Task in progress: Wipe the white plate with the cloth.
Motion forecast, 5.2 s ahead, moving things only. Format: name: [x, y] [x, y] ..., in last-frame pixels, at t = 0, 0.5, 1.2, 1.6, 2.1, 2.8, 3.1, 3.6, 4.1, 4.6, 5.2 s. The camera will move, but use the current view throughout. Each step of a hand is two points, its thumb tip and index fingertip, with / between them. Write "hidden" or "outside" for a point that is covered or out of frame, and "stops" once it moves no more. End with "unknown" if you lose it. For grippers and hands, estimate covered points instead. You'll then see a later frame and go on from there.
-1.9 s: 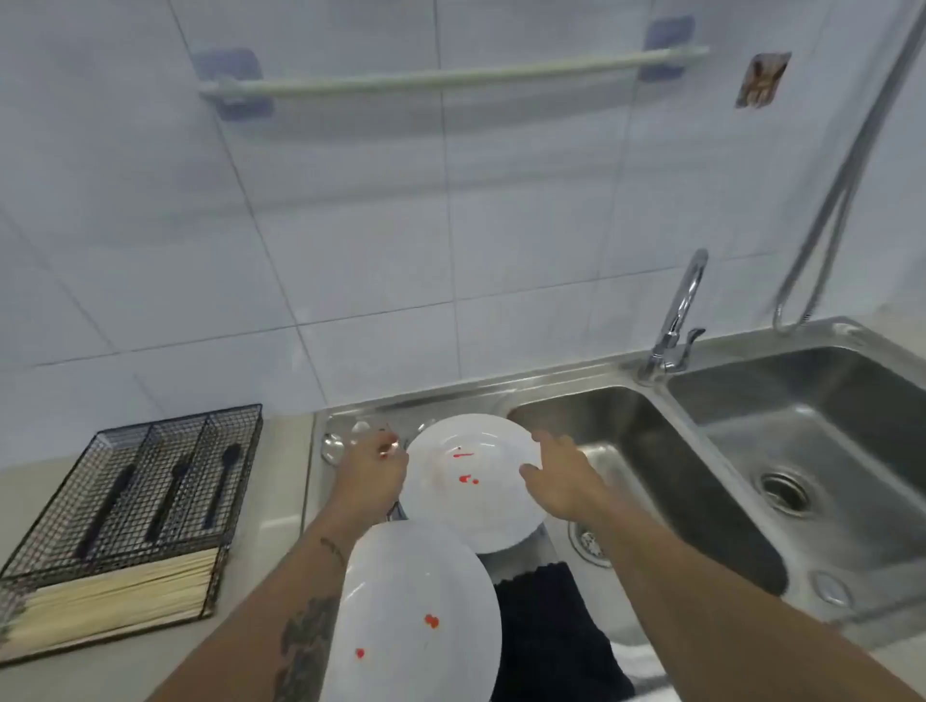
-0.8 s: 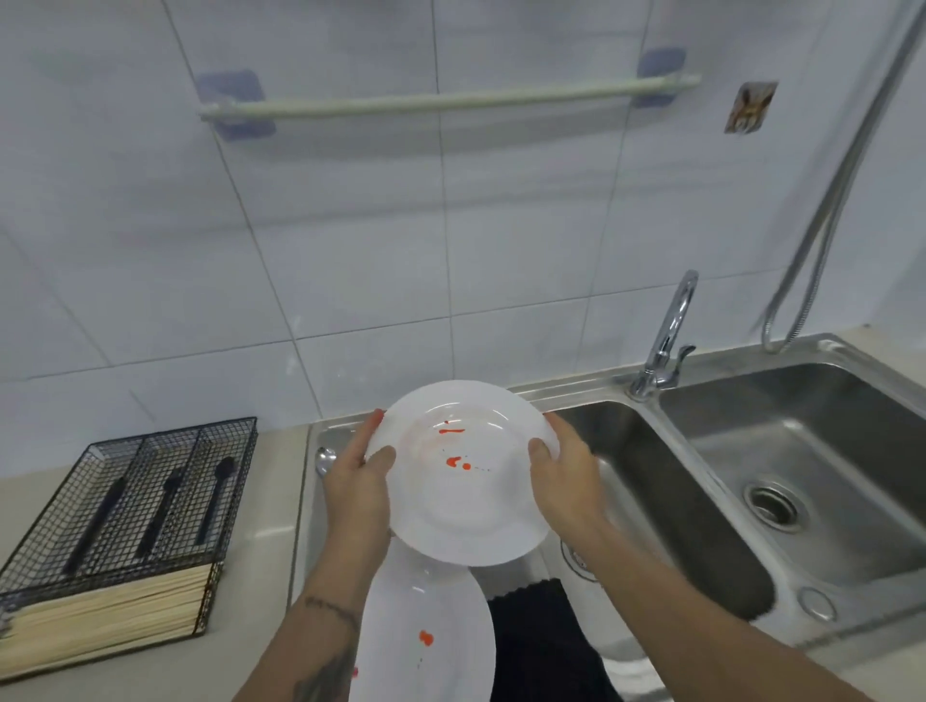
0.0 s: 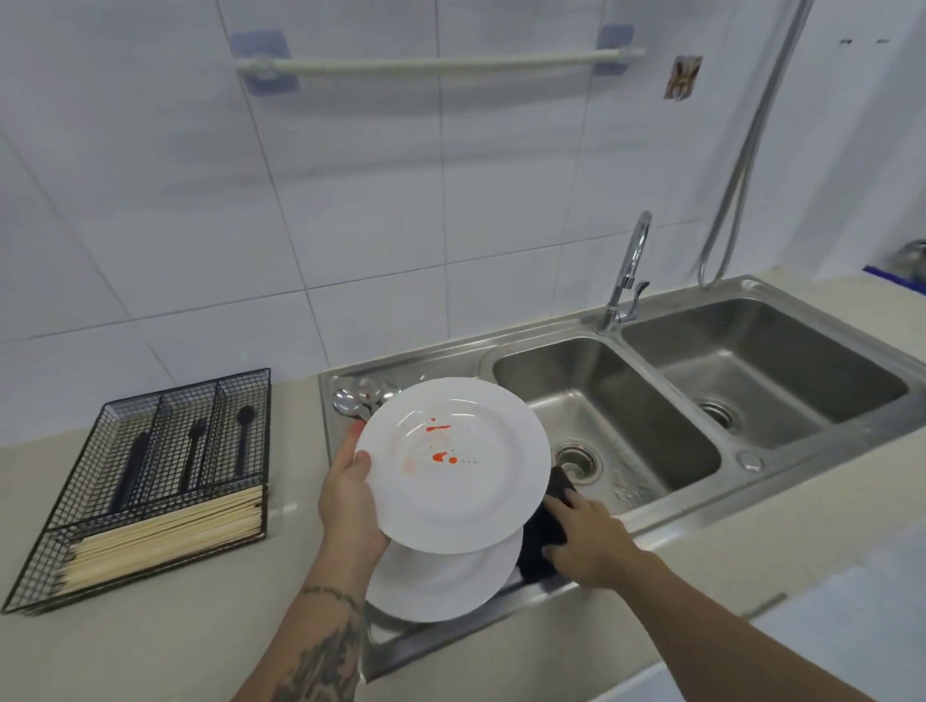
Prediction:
white plate: [453, 465] [445, 461] [464, 428] [506, 390] [551, 369] [579, 350] [579, 349] [578, 351] [584, 372] [608, 368] [593, 360]
black cloth: [544, 524] [555, 508] [587, 437] [567, 387] [556, 413] [569, 400] [567, 401] [563, 400] [559, 367] [563, 382] [578, 391]
left hand: [368, 459]/[363, 422] [365, 462]/[361, 426] [390, 424]/[383, 392] [442, 388]/[432, 358] [496, 345]/[496, 317] [540, 319]/[542, 295] [543, 319]/[550, 295] [543, 319]/[551, 294] [517, 361]/[524, 332] [542, 350]/[544, 322] [529, 338]/[527, 312]
right hand: [543, 549]/[534, 491] [523, 546]/[529, 487] [611, 445]/[582, 426] [587, 407]/[571, 366] [584, 424]/[566, 394] [604, 413]/[573, 387] [602, 416]/[572, 388] [599, 411]/[571, 383] [584, 378]/[563, 347] [592, 388]/[573, 352] [617, 405]/[585, 393]

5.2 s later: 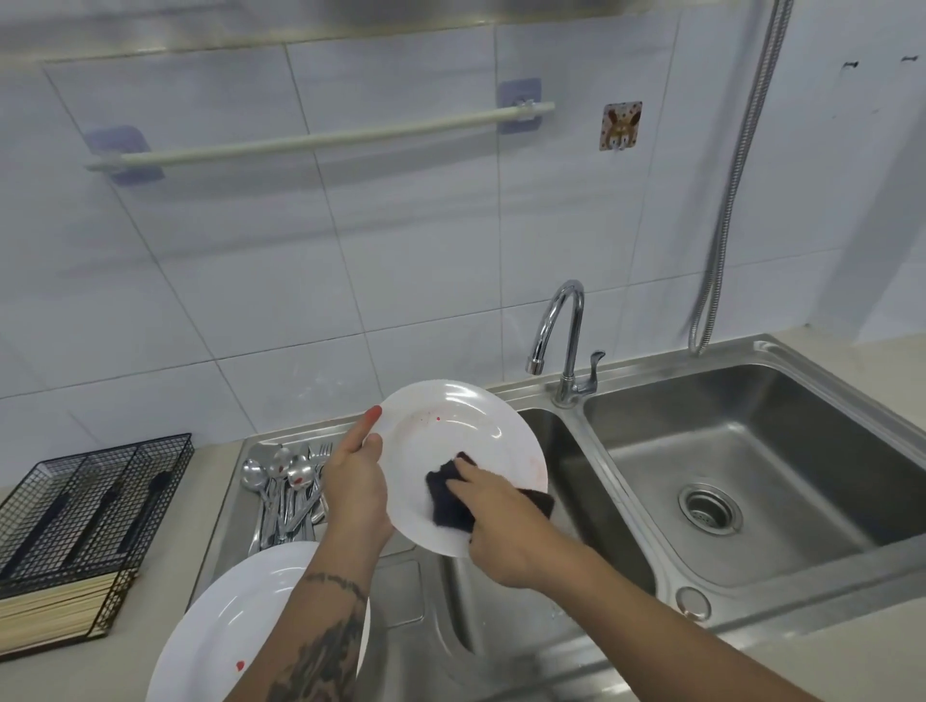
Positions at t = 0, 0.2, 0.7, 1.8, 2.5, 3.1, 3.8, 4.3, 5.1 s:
white plate: [457, 468] [449, 469] [439, 467] [481, 486] [461, 495] [448, 493] [392, 472] [433, 478] [436, 456]
black cloth: [460, 495] [470, 482] [479, 505] [477, 407] [502, 441] [405, 426] [433, 429] [381, 510] [387, 428]
left hand: [375, 440]/[378, 408] [369, 445]/[372, 411] [355, 443]/[357, 413] [393, 445]/[399, 420] [380, 450]/[387, 420] [359, 439]/[365, 410] [317, 430]/[320, 400] [357, 434]/[363, 406] [350, 418]/[356, 392]
right hand: [477, 529]/[449, 505] [501, 505]/[462, 462] [488, 528]/[452, 490] [465, 453]/[463, 387] [488, 490]/[489, 427] [399, 473]/[388, 401] [426, 476]/[434, 412] [367, 534]/[372, 473] [377, 459]/[380, 398]

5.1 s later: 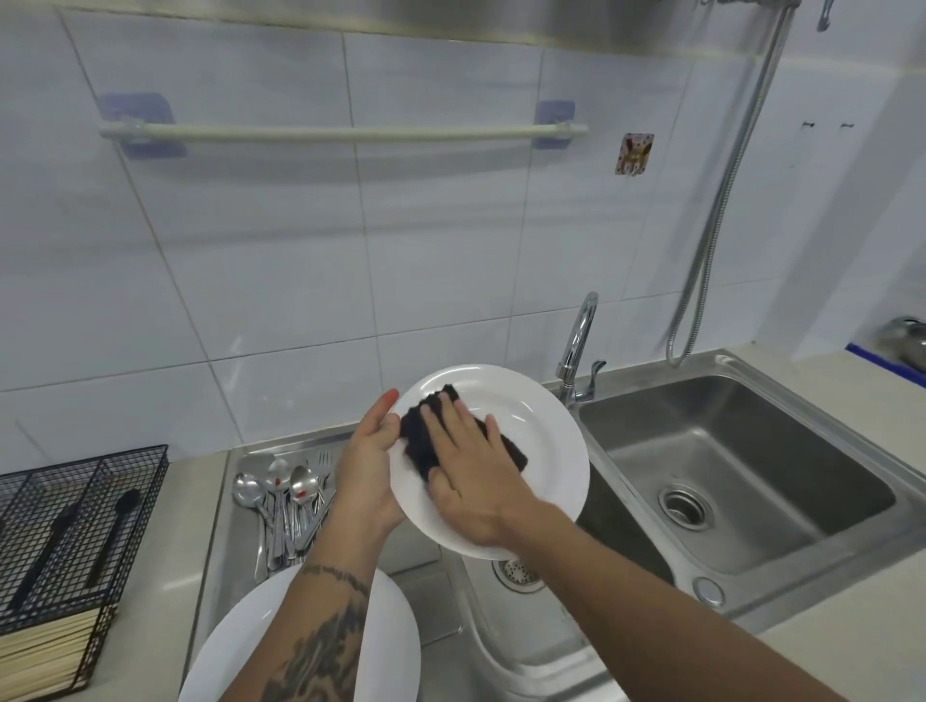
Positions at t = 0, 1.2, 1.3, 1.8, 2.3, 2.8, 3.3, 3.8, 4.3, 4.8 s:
white plate: [488, 460] [436, 421] [434, 420] [438, 433] [458, 486] [472, 481] [487, 464] [482, 466] [479, 437] [503, 451]
black cloth: [441, 433] [429, 480] [428, 467] [468, 447] [504, 406] [509, 418] [508, 388] [529, 406] [554, 419] [486, 431]
left hand: [397, 423]/[400, 396] [348, 420]/[350, 392] [351, 423]/[347, 398] [375, 455]/[371, 415] [415, 431]/[425, 382] [415, 422]/[431, 393] [424, 416]/[437, 390] [413, 416]/[424, 380] [405, 397]/[408, 362] [434, 427]/[435, 383]
right hand: [436, 465]/[429, 402] [444, 517]/[425, 452] [455, 513]/[431, 450] [510, 463]/[476, 433] [526, 454]/[506, 385] [501, 441]/[523, 380] [502, 410]/[501, 355] [532, 412]/[530, 360] [554, 422]/[560, 366] [462, 469]/[456, 406]

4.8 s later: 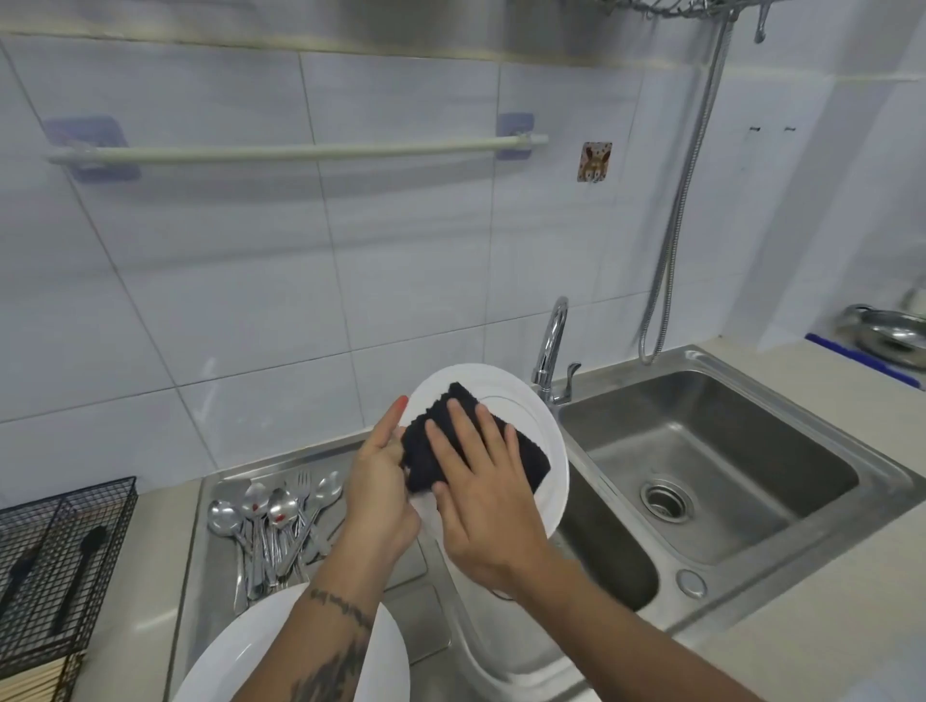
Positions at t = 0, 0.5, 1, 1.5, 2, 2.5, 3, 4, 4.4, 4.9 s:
white plate: [482, 460] [463, 470] [451, 428] [469, 480] [440, 493] [413, 511] [404, 491] [351, 544] outside outside
black cloth: [463, 441] [438, 390] [472, 465] [447, 415] [467, 430] [440, 455] [421, 482] [382, 539] outside outside
left hand: [412, 440]/[410, 397] [385, 428]/[388, 395] [372, 427]/[364, 397] [396, 441]/[397, 406] [366, 442]/[373, 412] [393, 440]/[391, 387] [384, 472]/[375, 410] [234, 552]/[218, 502] outside outside
right hand: [441, 481]/[432, 418] [444, 399]/[433, 358] [464, 493]/[472, 428] [459, 414]/[448, 370] [477, 418]/[473, 377] [455, 452]/[431, 420] [450, 505]/[418, 461] [374, 573]/[352, 508] outside outside

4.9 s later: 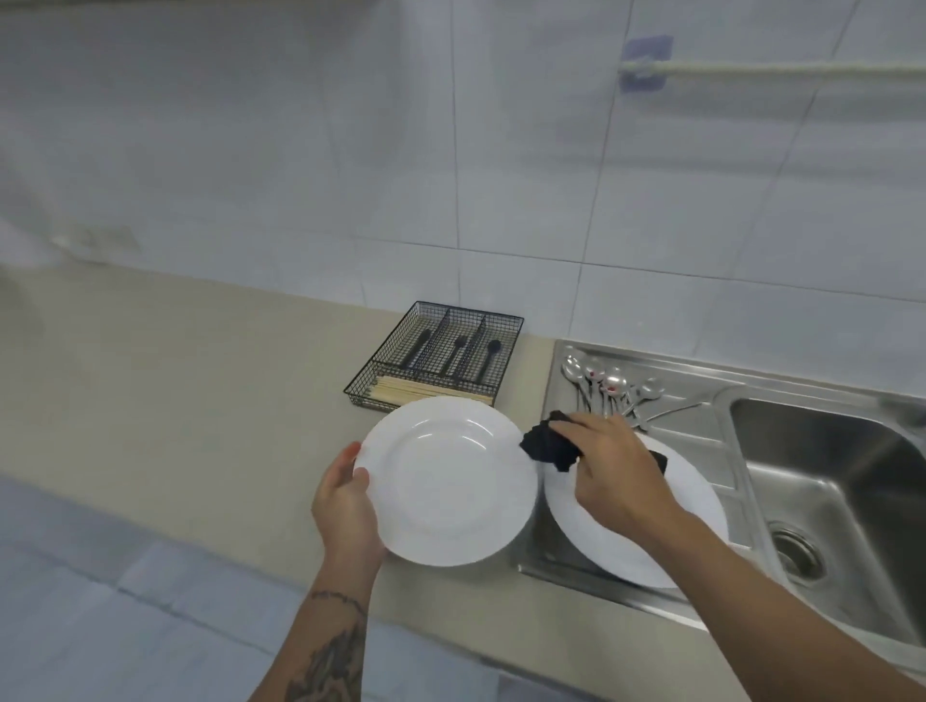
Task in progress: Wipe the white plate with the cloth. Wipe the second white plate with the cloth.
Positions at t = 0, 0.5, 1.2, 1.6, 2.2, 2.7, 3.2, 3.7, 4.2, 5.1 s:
white plate: [446, 481] [417, 501] [412, 503] [496, 447] stops
white plate: [637, 510] [637, 510] [637, 510] [637, 510] [627, 503] [603, 473] [721, 412] [865, 428] [919, 422] outside
black cloth: [557, 443] [541, 452] [590, 451] [662, 460] [731, 505] [708, 492] [788, 471] [890, 502] [900, 502] [925, 436]
left hand: [365, 478]/[360, 447] [343, 491]/[341, 463] [339, 476]/[338, 449] [539, 474]/[539, 442] [560, 493]/[542, 461] [541, 456]/[527, 430] [646, 382]/[649, 342] [807, 396]/[812, 357] [875, 388]/[888, 349] [863, 389]/[886, 356]
right hand: [590, 459]/[553, 416] [573, 466]/[541, 430] [624, 471]/[590, 429] [697, 485]/[661, 438] [766, 524]/[726, 476] [743, 512]/[705, 468] [802, 518]/[779, 458] outside/[884, 484] outside/[888, 491] outside/[905, 408]

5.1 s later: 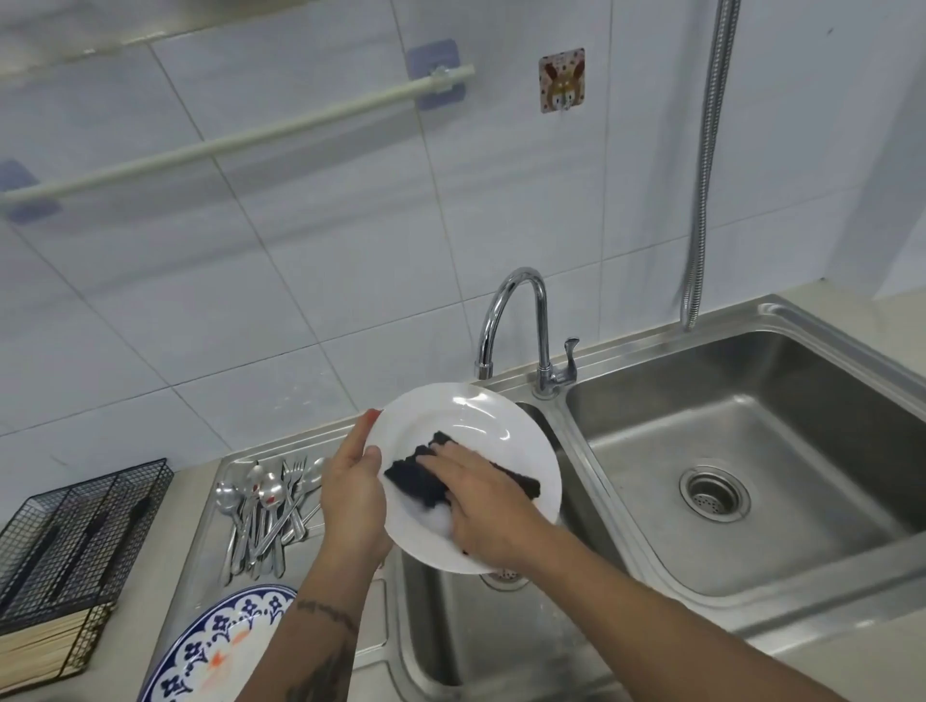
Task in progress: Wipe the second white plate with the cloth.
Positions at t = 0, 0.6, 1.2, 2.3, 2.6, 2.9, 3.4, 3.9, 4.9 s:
white plate: [463, 478] [466, 497] [448, 502] [459, 485] [437, 482] [417, 480] [378, 486] [416, 506] [413, 514]
black cloth: [438, 472] [429, 458] [443, 437] [413, 465] [430, 477] [450, 452] [380, 510] [389, 486] [400, 428]
left hand: [373, 453]/[378, 412] [377, 471]/[383, 432] [357, 472]/[364, 432] [362, 456]/[363, 414] [339, 456]/[342, 419] [327, 451]/[330, 413] [286, 463]/[290, 429] [320, 472]/[328, 435] [319, 476]/[327, 440]
right hand: [443, 497]/[419, 451] [423, 500]/[413, 432] [438, 481]/[434, 412] [411, 511]/[401, 443] [426, 529]/[423, 450] [416, 481]/[428, 407] [381, 538]/[392, 477] [375, 522]/[382, 442] [393, 477]/[392, 409]

